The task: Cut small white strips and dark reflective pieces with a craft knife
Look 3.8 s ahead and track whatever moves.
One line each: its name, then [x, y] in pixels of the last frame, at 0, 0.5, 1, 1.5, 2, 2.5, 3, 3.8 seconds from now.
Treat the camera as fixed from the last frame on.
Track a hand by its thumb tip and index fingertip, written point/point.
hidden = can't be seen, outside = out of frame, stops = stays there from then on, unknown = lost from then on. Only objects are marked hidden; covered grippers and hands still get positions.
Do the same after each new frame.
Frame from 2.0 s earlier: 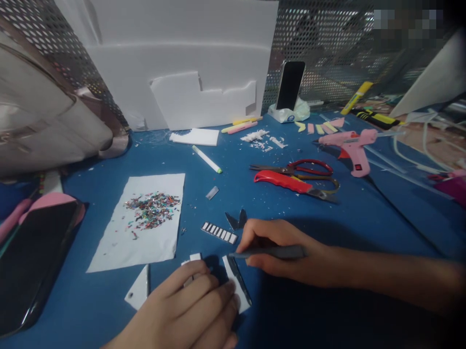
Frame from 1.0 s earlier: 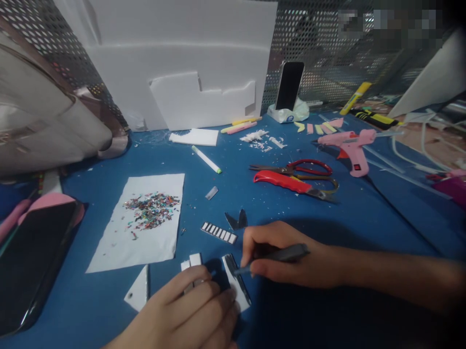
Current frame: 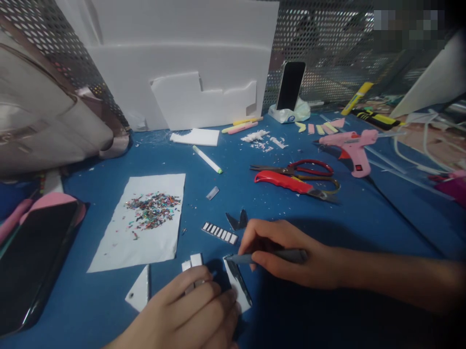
right hand: [252, 259]/[245, 255] [252, 256]/[248, 258] [250, 261]/[247, 263] [251, 253]/[248, 257] [251, 249]/[252, 259] [252, 251]/[256, 265] [253, 250]/[257, 266] [255, 245]/[258, 265]

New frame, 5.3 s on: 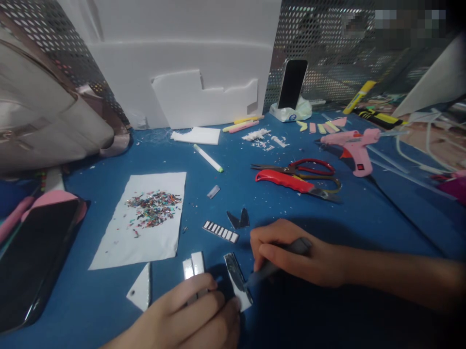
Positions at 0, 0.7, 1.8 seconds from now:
dark gray marker pen: [277, 262] [270, 255] [267, 249]
right hand: [256, 250]/[263, 273] [254, 253]/[255, 262] [254, 244]/[258, 256]

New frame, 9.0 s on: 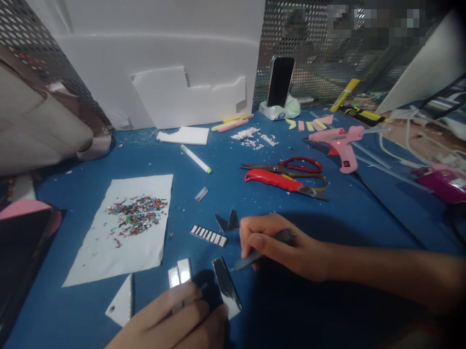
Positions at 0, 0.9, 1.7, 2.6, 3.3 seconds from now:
dark gray marker pen: [261, 250] [254, 248] [253, 254] [264, 263] [267, 266]
right hand: [246, 240]/[252, 261] [241, 253]/[242, 256] [239, 260]/[237, 260] [244, 252]/[247, 272] [245, 250]/[252, 275]

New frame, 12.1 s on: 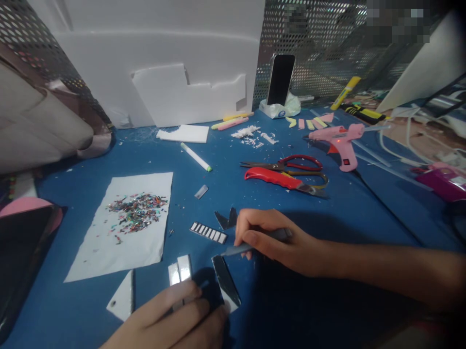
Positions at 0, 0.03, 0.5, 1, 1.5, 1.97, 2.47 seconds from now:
right hand: [242, 235]/[247, 251] [243, 234]/[249, 254] [242, 232]/[248, 252] [243, 232]/[249, 252] [243, 231]/[248, 248] [238, 248]/[244, 258] [238, 253]/[238, 251]

